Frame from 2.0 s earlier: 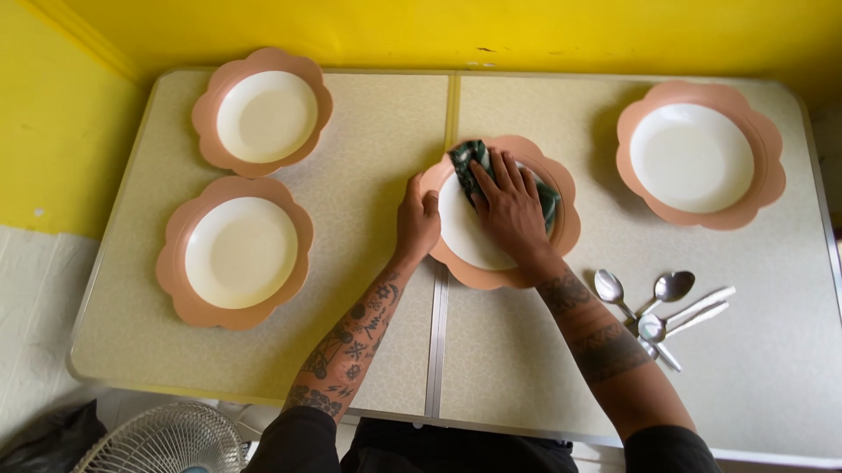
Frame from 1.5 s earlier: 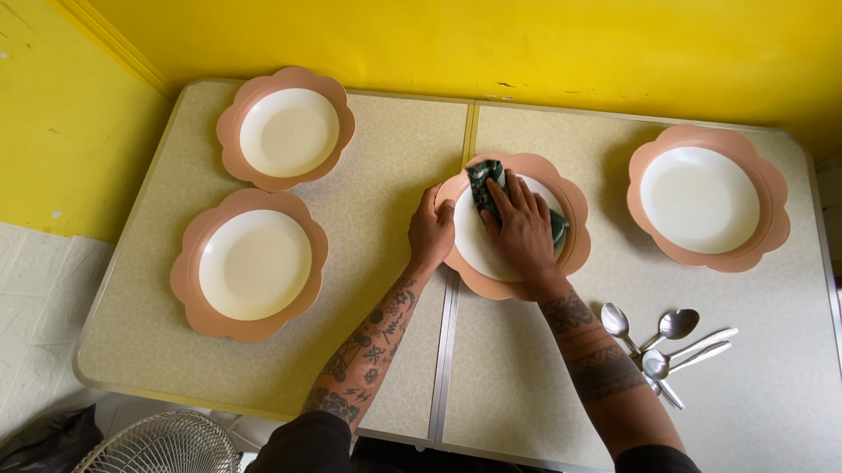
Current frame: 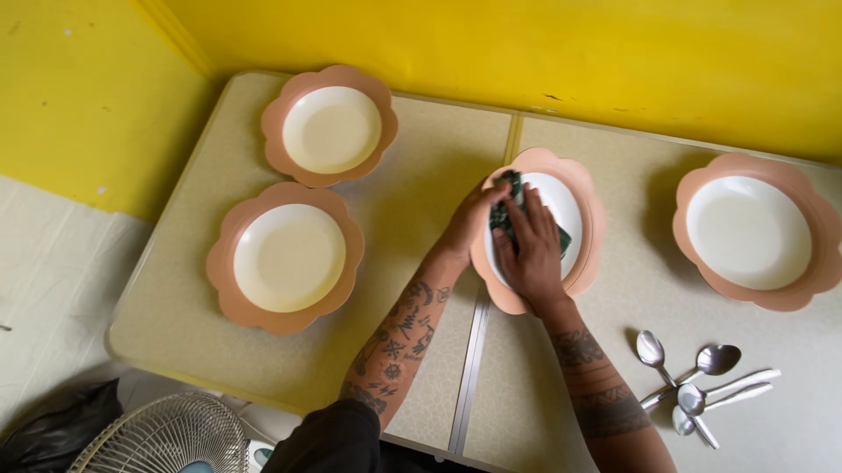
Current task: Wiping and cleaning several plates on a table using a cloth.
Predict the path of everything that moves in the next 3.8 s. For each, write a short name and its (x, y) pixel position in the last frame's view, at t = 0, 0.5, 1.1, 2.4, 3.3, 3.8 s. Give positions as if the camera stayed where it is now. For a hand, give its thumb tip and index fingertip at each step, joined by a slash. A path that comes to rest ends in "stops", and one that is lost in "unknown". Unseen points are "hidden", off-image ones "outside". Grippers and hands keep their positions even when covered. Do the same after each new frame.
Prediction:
dark green patterned cloth: (522, 218) (549, 205) (539, 206) (550, 217) (536, 219) (512, 221)
left hand: (503, 187)/(517, 178) (508, 190)/(499, 181) (507, 191)/(515, 162) stops
right hand: (495, 233)/(504, 196) (532, 208)/(551, 179) (511, 220)/(525, 187) (536, 218)/(552, 192) (533, 217)/(548, 192) (503, 224)/(514, 194)

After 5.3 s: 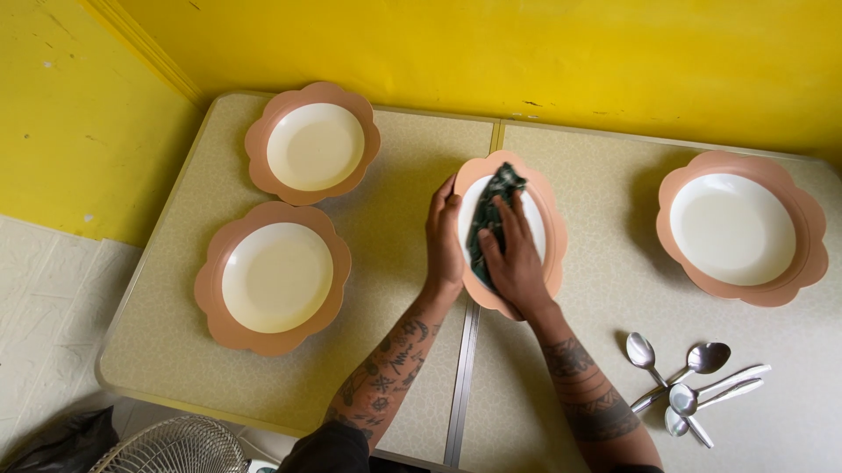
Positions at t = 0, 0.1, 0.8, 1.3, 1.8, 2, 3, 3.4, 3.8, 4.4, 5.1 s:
white plate with pink scalloped rim: (508, 234) (496, 239) (529, 233) (506, 236) (514, 238) (526, 232) (530, 240) (499, 246) (522, 244) (479, 237) (484, 253)
dark green patterned cloth: (493, 221) (471, 225) (533, 207) (480, 223) (486, 223) (516, 211) (530, 212) (465, 238) (522, 212) (448, 226) (446, 237)
left hand: (453, 198)/(458, 173) (436, 188)/(452, 170) (498, 221)/(477, 184) (460, 189)/(469, 170) (466, 195)/(472, 174) (486, 214)/(474, 183) (498, 227)/(481, 191) (442, 197)/(455, 174) (497, 235)/(476, 196) (413, 186)/(438, 167) (412, 183)/(444, 181)
right hand: (486, 229)/(503, 194) (465, 243)/(478, 206) (527, 216)/(543, 188) (470, 242)/(479, 205) (478, 240)/(486, 203) (501, 228)/(512, 194) (520, 222)/(546, 188) (459, 260)/(469, 214) (513, 219)/(542, 186) (442, 242)/(446, 203) (437, 259)/(445, 215)

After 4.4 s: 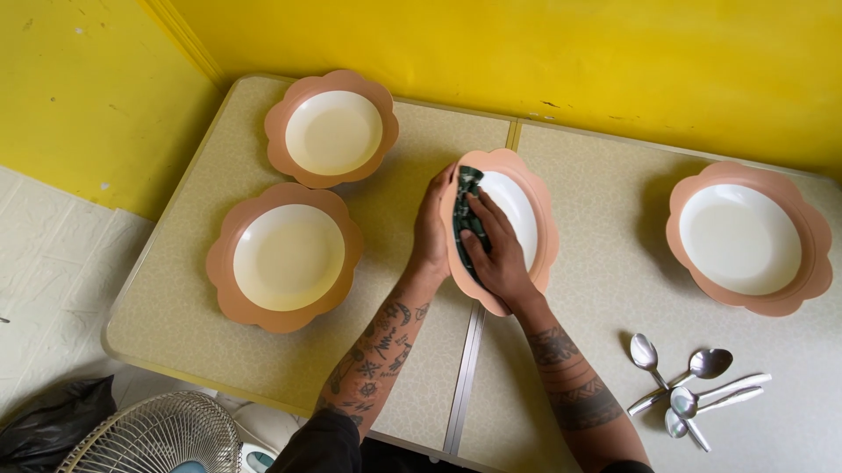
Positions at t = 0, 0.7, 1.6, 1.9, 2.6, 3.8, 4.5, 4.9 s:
white plate with pink scalloped rim: (500, 233) (504, 248) (524, 257) (517, 255) (529, 255) (512, 234) (514, 234) (535, 234)
dark green patterned cloth: (470, 219) (468, 229) (500, 226) (486, 232) (509, 226) (477, 225) (489, 217) (528, 207)
left hand: (439, 176)/(464, 160) (437, 174)/(469, 174) (474, 190)/(495, 185) (469, 186)/(495, 181) (483, 196)/(500, 182) (456, 181)/(470, 164) (464, 205)/(461, 179) (495, 223)/(486, 198)
right hand: (463, 235)/(469, 196) (457, 251)/(468, 208) (488, 241)/(504, 201) (475, 250)/(487, 208) (497, 238)/(511, 200) (473, 248)/(482, 206) (482, 237)/(500, 195) (516, 221)/(537, 187)

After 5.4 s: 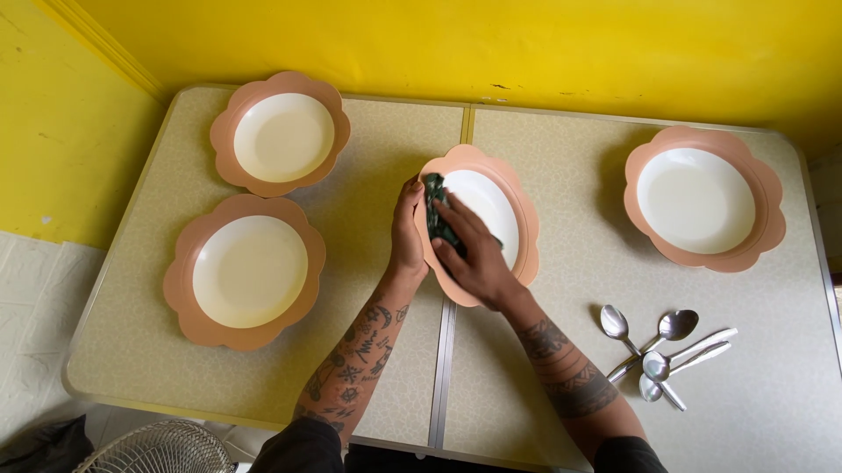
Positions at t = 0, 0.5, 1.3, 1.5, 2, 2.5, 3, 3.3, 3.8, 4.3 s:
white plate with pink scalloped rim: (476, 226) (492, 220) (452, 194) (473, 186) (476, 220) (483, 238) (478, 232) (479, 232) (483, 234) (486, 238)
dark green patterned cloth: (443, 219) (486, 190) (472, 194) (548, 277) (577, 215) (500, 211) (486, 199) (441, 197) (494, 195) (454, 202)
left hand: (415, 186)/(436, 175) (465, 206)/(450, 166) (373, 173)/(376, 152) (375, 175)/(394, 163) (407, 199)/(421, 190) (427, 205)/(433, 195) (425, 207)/(424, 195) (414, 206)/(427, 198) (416, 206)/(428, 195) (422, 211)/(430, 199)
right hand: (437, 241)/(444, 197) (478, 208)/(490, 172) (470, 252)/(468, 218) (526, 228)/(523, 195) (586, 198)/(602, 172) (511, 201)/(512, 180) (468, 179)/(484, 172) (418, 199)/(429, 181) (485, 178)/(502, 159) (436, 194)/(447, 173)

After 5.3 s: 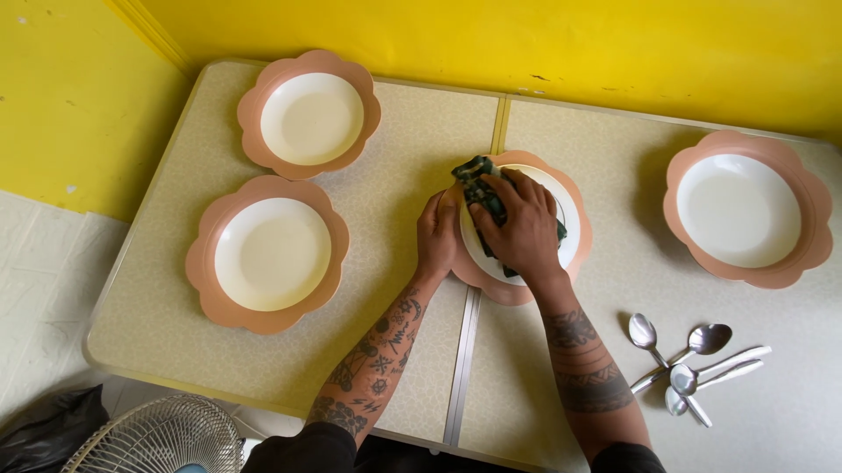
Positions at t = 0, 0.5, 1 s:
white plate with pink scalloped rim: (517, 227) (515, 223) (502, 213)
dark green patterned cloth: (493, 206) (566, 201) (504, 197)
left hand: (448, 199)/(458, 188) (447, 200)/(455, 191) (437, 196)/(441, 188)
right hand: (475, 208)/(486, 176) (571, 179)/(573, 169) (484, 196)/(503, 166)

